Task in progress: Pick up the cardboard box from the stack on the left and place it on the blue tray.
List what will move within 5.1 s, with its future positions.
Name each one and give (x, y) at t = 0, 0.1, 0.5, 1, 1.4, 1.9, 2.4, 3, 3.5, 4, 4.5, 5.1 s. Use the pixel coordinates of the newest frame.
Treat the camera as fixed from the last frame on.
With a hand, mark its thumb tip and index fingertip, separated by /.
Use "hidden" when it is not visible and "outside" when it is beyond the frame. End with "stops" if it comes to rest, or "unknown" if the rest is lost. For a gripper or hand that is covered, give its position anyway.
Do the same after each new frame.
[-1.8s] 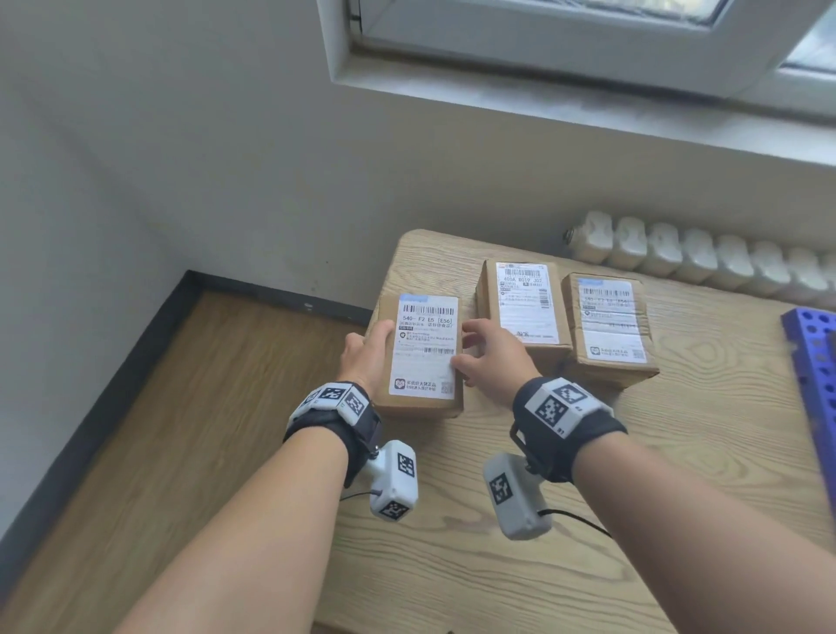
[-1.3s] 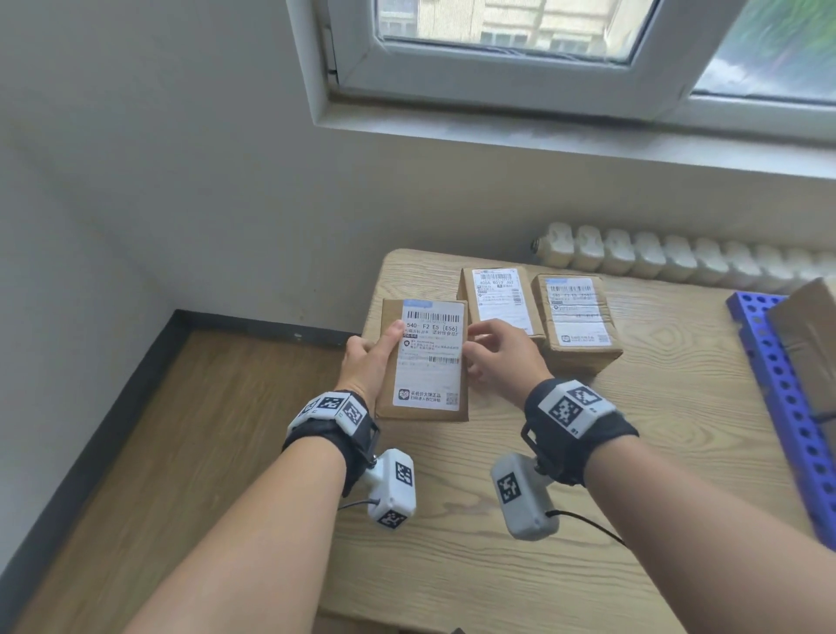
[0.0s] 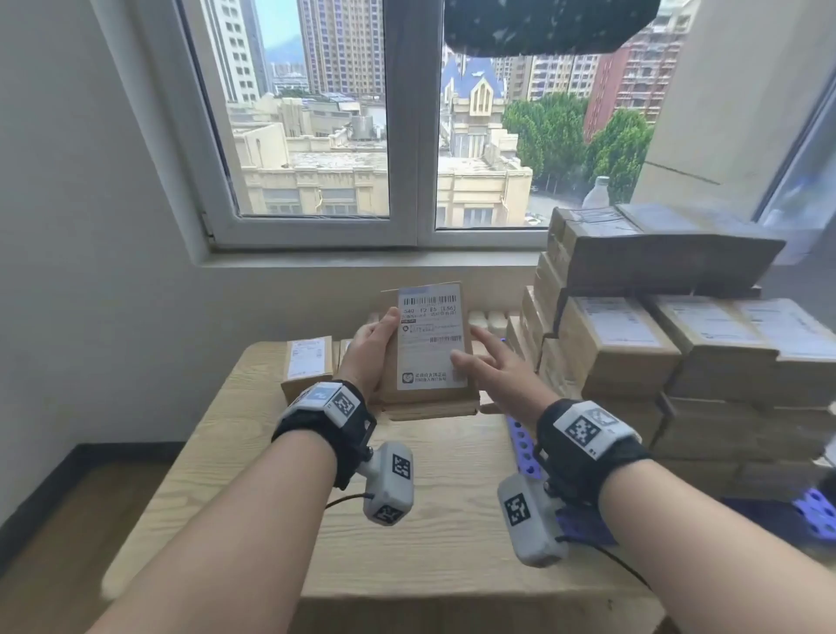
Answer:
cardboard box with white shipping label: (427, 345) (467, 328) (630, 267) (639, 283) (643, 285) stops
cardboard box with red-marked white label: (308, 366) (308, 366) (308, 366) (308, 366) (308, 366) (308, 366) (308, 366) (308, 366) (310, 364) (307, 391) (343, 432) (456, 416)
left hand: (402, 305)/(406, 330) (435, 289)/(450, 313) (591, 247)/(600, 269) (637, 260)/(610, 288) (639, 255)/(608, 289) (524, 285)/(518, 289) (360, 317)/(365, 314) (299, 346)/(290, 338) (293, 366)/(295, 365) (286, 388)/(292, 395) (320, 405)/(314, 422) (435, 402)/(412, 400)
right hand: (446, 351)/(464, 323) (496, 345)/(507, 309) (680, 250)/(654, 270) (705, 270)/(681, 295) (698, 270)/(675, 291) (586, 274)/(573, 261) (408, 322)/(405, 309) (325, 347)/(330, 344) (327, 361)/(333, 362) (324, 393)/(333, 385) (370, 429)/(374, 428) (495, 409)/(497, 414)

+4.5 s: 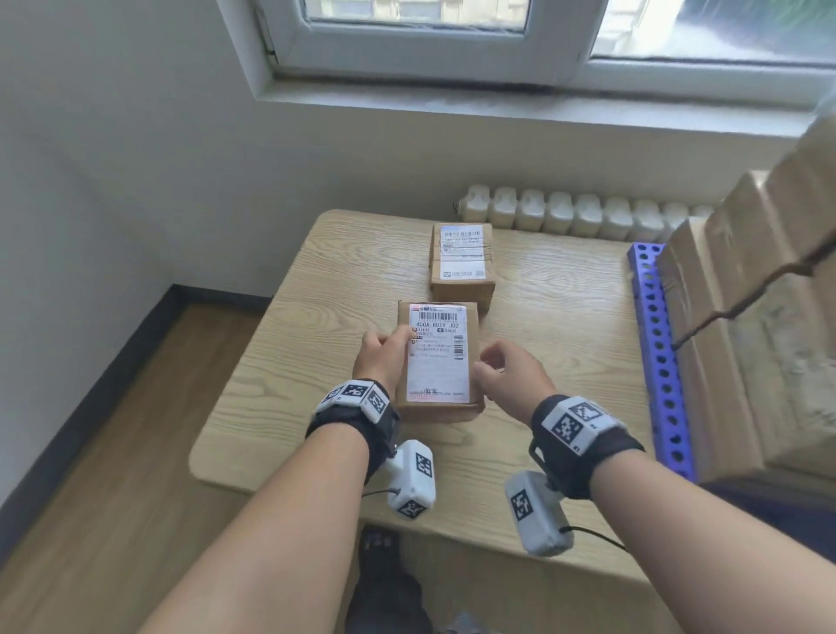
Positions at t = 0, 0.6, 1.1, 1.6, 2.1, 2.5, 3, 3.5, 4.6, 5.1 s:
cardboard box with red-marked white label: (439, 358) (655, 412) outside hidden outside outside outside stops
cardboard box with wrinkled white label: (462, 260) (462, 260) (462, 260) (462, 260) (462, 260) (462, 260) (462, 260) hidden (464, 261) (466, 277)
left hand: (415, 325)/(403, 340) (630, 390)/(566, 359) outside/(809, 179) unknown
right hand: (476, 362)/(479, 359) (721, 409)/(725, 420) outside unknown

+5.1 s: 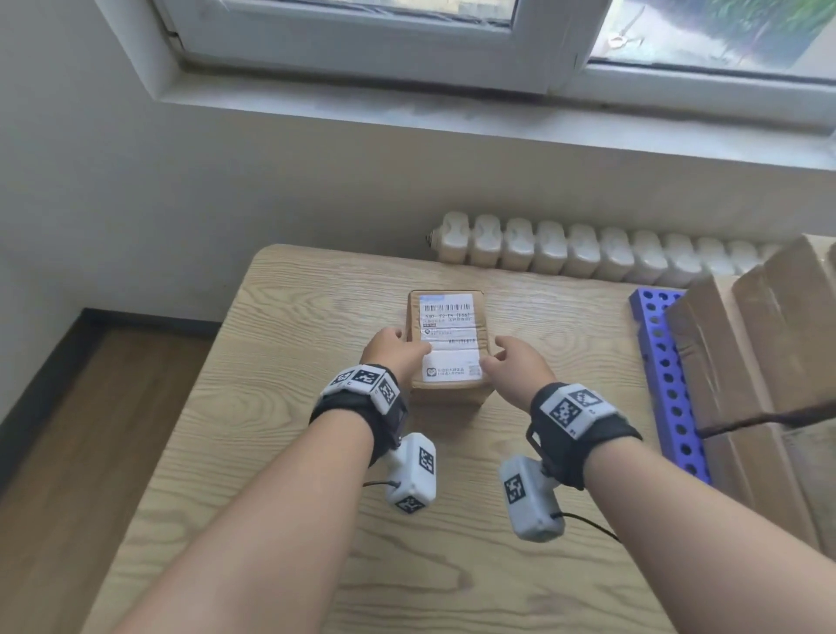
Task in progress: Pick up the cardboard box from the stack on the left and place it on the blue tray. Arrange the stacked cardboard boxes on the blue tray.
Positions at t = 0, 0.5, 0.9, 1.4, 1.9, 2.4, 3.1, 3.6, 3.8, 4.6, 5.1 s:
cardboard box with wrinkled white label: (448, 342) (474, 420) (554, 530) outside outside hidden outside outside outside stops
left hand: (423, 346)/(414, 339) (458, 409)/(436, 418) (557, 514)/(494, 513) outside unknown
right hand: (486, 357)/(495, 340) (514, 436)/(512, 415) (607, 552)/(594, 515) outside unknown

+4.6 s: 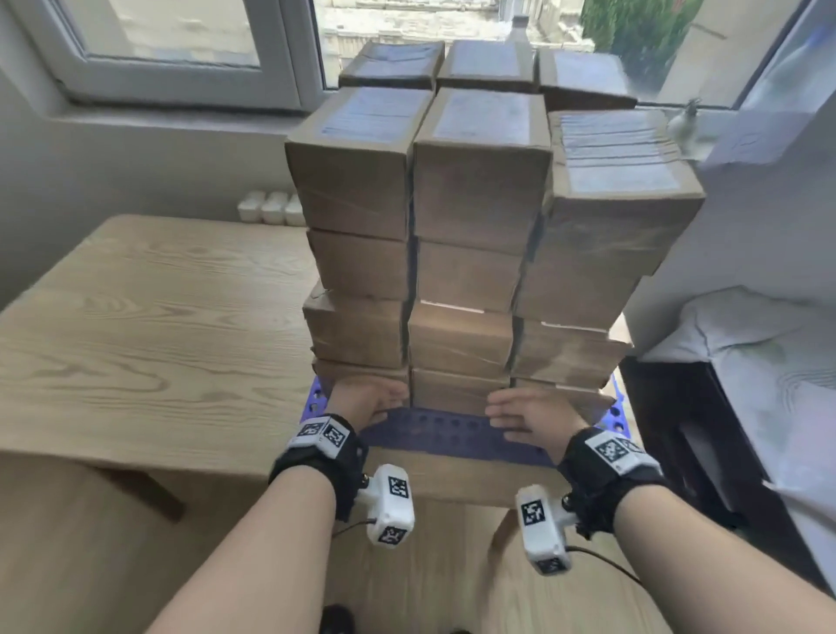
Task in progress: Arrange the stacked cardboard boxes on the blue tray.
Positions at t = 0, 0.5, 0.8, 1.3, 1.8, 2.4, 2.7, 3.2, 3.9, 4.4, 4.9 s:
left hand: (381, 401)/(404, 396) (401, 388)/(409, 387) (410, 382)/(427, 383) (452, 364)/(468, 362) (411, 337)/(435, 340) (294, 220)/(309, 226) (331, 270)/(344, 249) (327, 268)/(335, 255) (332, 282)/(336, 263) (296, 265)/(288, 228) (483, 130)/(507, 134)
right hand: (510, 406)/(490, 406) (496, 399)/(480, 397) (492, 396)/(477, 394) (501, 372)/(488, 370) (516, 352)/(501, 354) (638, 292)/(626, 282) (610, 314)/(600, 290) (604, 291)/(599, 291) (616, 303)/(603, 305) (628, 316)/(629, 315) (453, 381)/(438, 387)

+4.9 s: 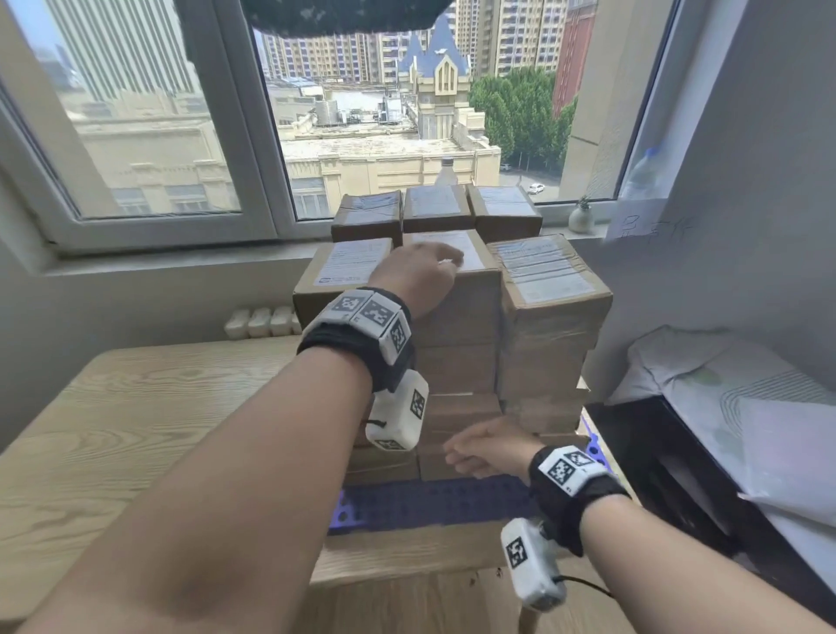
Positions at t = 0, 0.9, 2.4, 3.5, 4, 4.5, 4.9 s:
cardboard box with white shipping label: (333, 275) (333, 275) (333, 275) (351, 289) (364, 291) stops
left hand: (450, 260)/(465, 258) (440, 256)/(457, 259) (543, 306)/(528, 284) (313, 294)/(345, 310) (295, 242)/(303, 257) (347, 237)/(348, 246) (284, 330)/(305, 337)
right hand: (457, 445)/(446, 452) (451, 422)/(438, 427) (603, 273)/(566, 302) (598, 259)/(547, 291) (585, 223)/(569, 244) (507, 269)/(523, 248) (619, 284)/(615, 290)

